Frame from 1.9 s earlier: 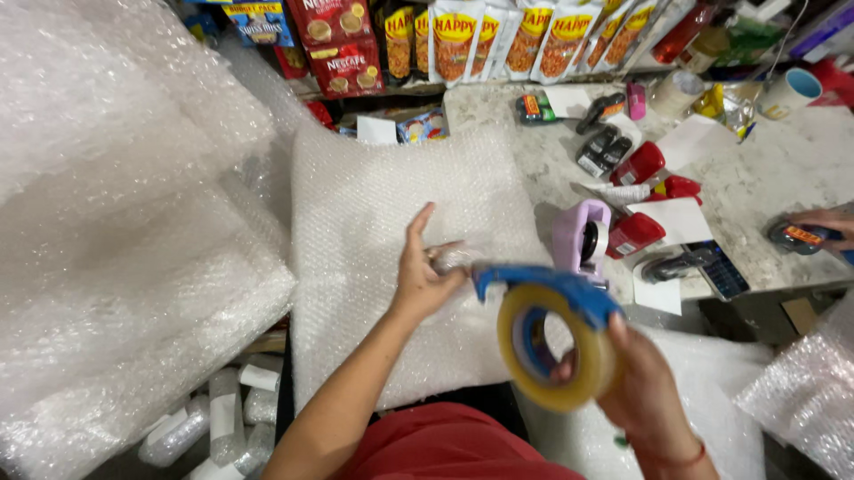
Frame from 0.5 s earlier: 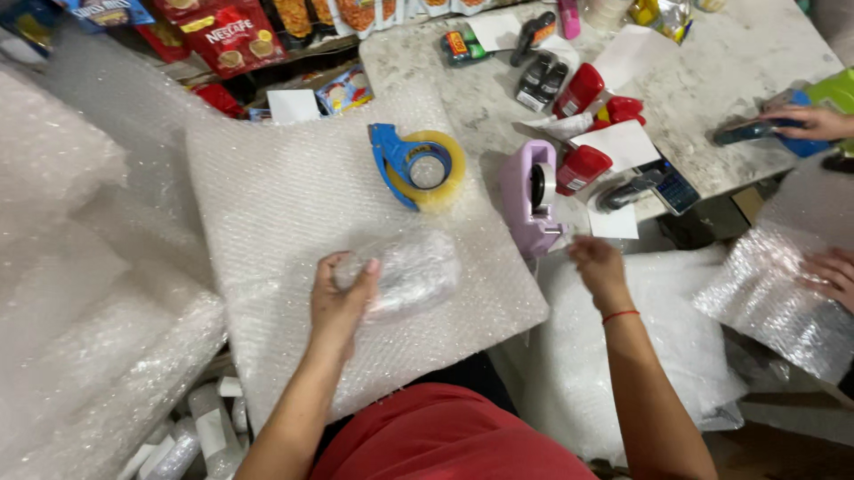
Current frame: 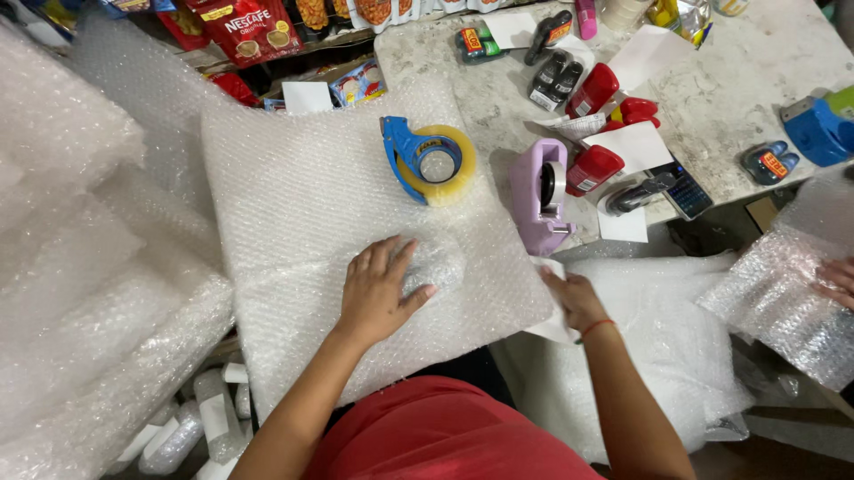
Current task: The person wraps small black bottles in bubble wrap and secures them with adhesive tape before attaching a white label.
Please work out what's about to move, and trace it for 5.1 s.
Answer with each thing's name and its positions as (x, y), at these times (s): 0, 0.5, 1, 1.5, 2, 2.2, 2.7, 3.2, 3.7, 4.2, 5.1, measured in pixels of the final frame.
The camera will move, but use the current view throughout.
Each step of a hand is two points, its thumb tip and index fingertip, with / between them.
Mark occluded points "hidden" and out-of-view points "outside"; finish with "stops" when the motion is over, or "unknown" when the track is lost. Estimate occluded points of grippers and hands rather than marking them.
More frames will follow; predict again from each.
bubble-wrapped package: (424, 268) (405, 275) (398, 256) (398, 247) (399, 250) (395, 249) (398, 245) (398, 245) (398, 245) (400, 278) (421, 288)
white paper label: (550, 304) (455, 312) (435, 308) (436, 302) (436, 305) (435, 304) (431, 299) (435, 302) (435, 303) (433, 290) (423, 275)
left hand: (426, 286)/(410, 240) (376, 256)/(370, 215) (421, 278)/(368, 214) (425, 277)/(365, 212) (422, 278)/(373, 215) (421, 277)/(361, 213) (425, 279)/(372, 212) (431, 290)/(381, 223) (428, 286)/(381, 230) (392, 330)/(406, 244) (403, 311)/(419, 286)
right hand: (543, 269)/(542, 279) (451, 274)/(452, 257) (402, 257)/(409, 239) (389, 230)/(395, 234) (394, 252)/(395, 246) (393, 238)/(393, 236) (390, 234)/(395, 229) (383, 244)/(395, 220) (394, 238)/(397, 240) (441, 298)/(400, 238) (580, 205)/(576, 200)

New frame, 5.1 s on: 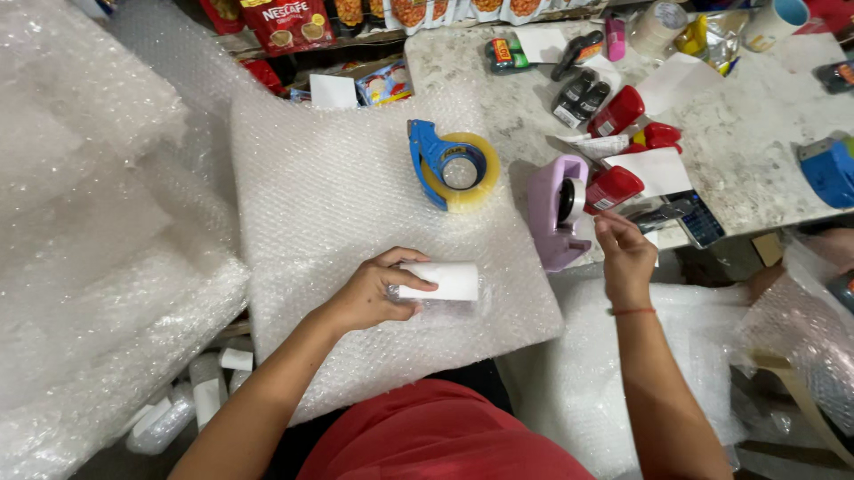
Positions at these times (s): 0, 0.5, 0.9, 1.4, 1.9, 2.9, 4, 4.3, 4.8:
blue packing tape dispenser: (454, 167) (454, 167) (454, 167) (454, 167) (454, 167) (454, 167) (512, 115) (518, 125) (518, 125)
left hand: (418, 314)/(436, 290) (414, 314)/(427, 304) (410, 317)/(424, 306) (411, 318)/(425, 305) (415, 316)/(428, 306) (200, 438)/(186, 428) (415, 326)/(396, 275) (423, 327)/(403, 274) (421, 328)/(403, 283)
right hand: (599, 222)/(595, 218) (570, 255)/(570, 258) (572, 271)/(570, 270) (445, 290)/(467, 280) (456, 265)/(481, 268) (376, 277)/(380, 264) (500, 145)/(513, 137) (493, 222)/(515, 201) (528, 271)/(536, 266)

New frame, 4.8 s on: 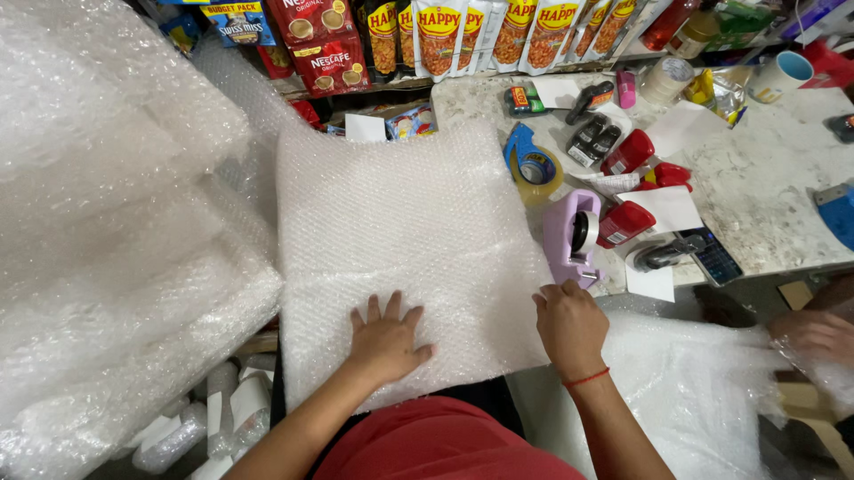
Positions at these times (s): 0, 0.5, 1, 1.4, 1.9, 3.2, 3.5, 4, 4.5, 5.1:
bubble wrap sheet: (414, 260) (419, 262) (419, 263) (426, 263) (437, 259) (387, 266) (364, 272) (350, 274) stops
left hand: (435, 349)/(419, 306) (506, 244)/(504, 248) (505, 243)/(504, 250) (494, 246)/(492, 249) (422, 247)/(427, 242) (334, 263)/(334, 225) (309, 271)/(306, 234) (300, 277)/(291, 243) (299, 285)/(287, 251) (380, 259)/(382, 248)
right hand: (538, 298)/(545, 293) (507, 307)/(514, 299) (512, 307)/(518, 301) (547, 281)/(548, 277) (525, 249)/(517, 239) (415, 198)/(428, 153) (367, 301)/(367, 251) (378, 418)/(361, 364) (383, 399)/(386, 394) (434, 267)/(428, 261)

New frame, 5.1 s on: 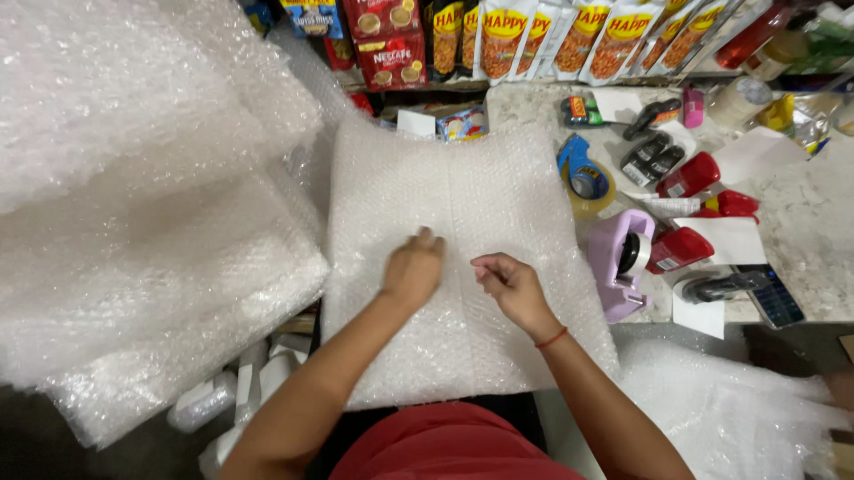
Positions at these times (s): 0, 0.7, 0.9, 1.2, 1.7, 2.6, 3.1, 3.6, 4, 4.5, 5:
twin pack of small black bottles: (651, 159) (651, 159) (651, 159) (651, 159) (651, 159) (651, 159) (651, 159) (644, 144) (627, 162) (536, 246) (447, 272)
white printed label: (679, 136) (679, 136) (679, 136) (679, 136) (679, 136) (679, 136) (679, 136) (679, 136) (668, 135) (555, 220) (465, 313)
bubble wrap sheet: (398, 267) (367, 259) (361, 244) (449, 250) (470, 274) (469, 274) (478, 277) (471, 268) stops
left hand: (430, 259)/(432, 249) (383, 215)/(391, 196) (390, 173)/(400, 146) (528, 225)/(519, 223) (462, 238)/(460, 211) (414, 188)/(407, 178) (488, 239)/(480, 209) (531, 260)/(516, 222) (542, 246)/(526, 198) (536, 260)/(520, 191) (459, 319)/(479, 239)
right hand: (481, 274)/(476, 267) (480, 291)/(478, 283) (479, 291)/(478, 284) (519, 283)/(518, 265) (533, 339)/(529, 304) (535, 336)/(531, 305) (464, 371)/(449, 335) (641, 153)/(650, 133) (631, 168)/(627, 157) (538, 254)/(548, 217) (473, 316)/(489, 268)

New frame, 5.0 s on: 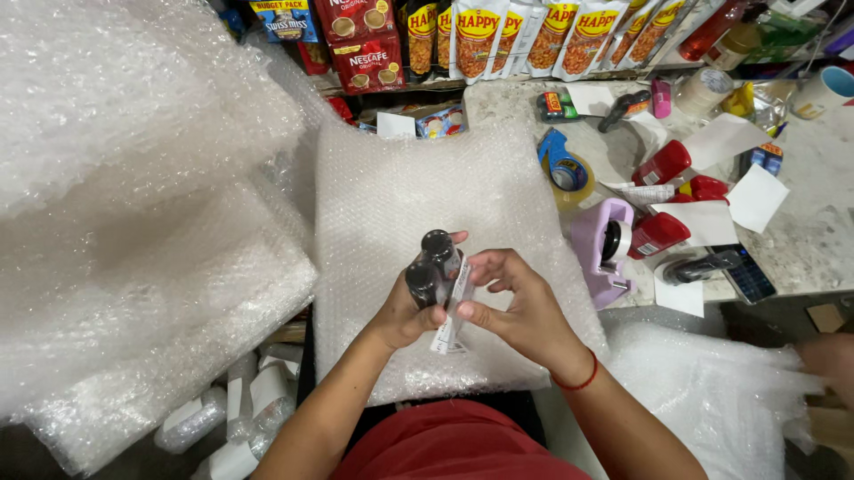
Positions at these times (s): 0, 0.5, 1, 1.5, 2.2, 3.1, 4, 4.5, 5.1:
twin pack of small black bottles: (432, 269) (444, 294) (421, 270) (454, 286) (462, 304) (516, 316) (466, 319) (471, 320) (475, 325)
white printed label: (452, 309) (502, 356) (605, 358) (633, 370) hidden hidden hidden hidden hidden
left hand: (446, 315)/(462, 235) (451, 354)/(465, 247) (428, 292)/(434, 238) (458, 302)/(460, 261) (469, 309)/(468, 281) (487, 394)/(480, 324) (463, 381)/(459, 374) (475, 353)/(457, 345) (478, 364)/(459, 354)
right hand: (460, 312)/(473, 263) (457, 322)/(463, 304) (577, 317)/(573, 311) (671, 323)/(673, 328) (606, 304)/(611, 309) (505, 305)/(484, 258) (485, 352)/(450, 301) (486, 349)/(460, 306) (497, 348)/(464, 316)

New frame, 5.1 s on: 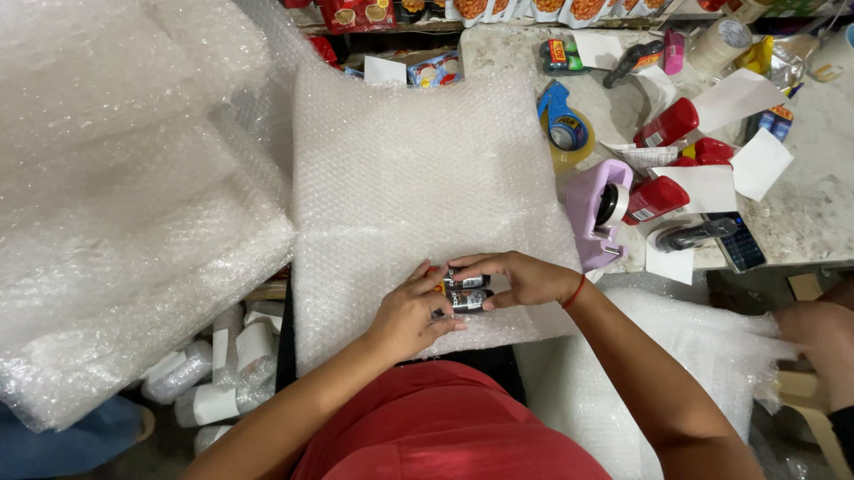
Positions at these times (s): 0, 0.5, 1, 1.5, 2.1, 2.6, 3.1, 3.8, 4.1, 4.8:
twin pack of small black bottles: (462, 291) (466, 279) (436, 263) (459, 235) (452, 233) (453, 221) (449, 173) (439, 145) (437, 151) (479, 300)
bubble wrap sheet: (451, 224) (453, 218) (446, 213) (447, 204) (447, 198) (448, 196) (446, 166) (437, 146) (435, 146) (473, 279)
left hand: (464, 328)/(444, 318) (460, 275)/(441, 276) (453, 250)/(433, 253) (461, 252)/(449, 211) (449, 205)/(431, 201) (447, 195)/(428, 203) (437, 170)/(416, 147) (425, 135)/(386, 121) (432, 183)/(429, 132) (464, 314)/(468, 282)
right hand: (484, 313)/(451, 280) (494, 279)/(495, 271) (448, 277)/(450, 247) (458, 252)/(454, 218) (448, 205)/(469, 215) (478, 245)/(462, 206) (472, 174)/(470, 168) (441, 197)/(438, 141) (441, 184)/(437, 131) (497, 317)/(488, 281)

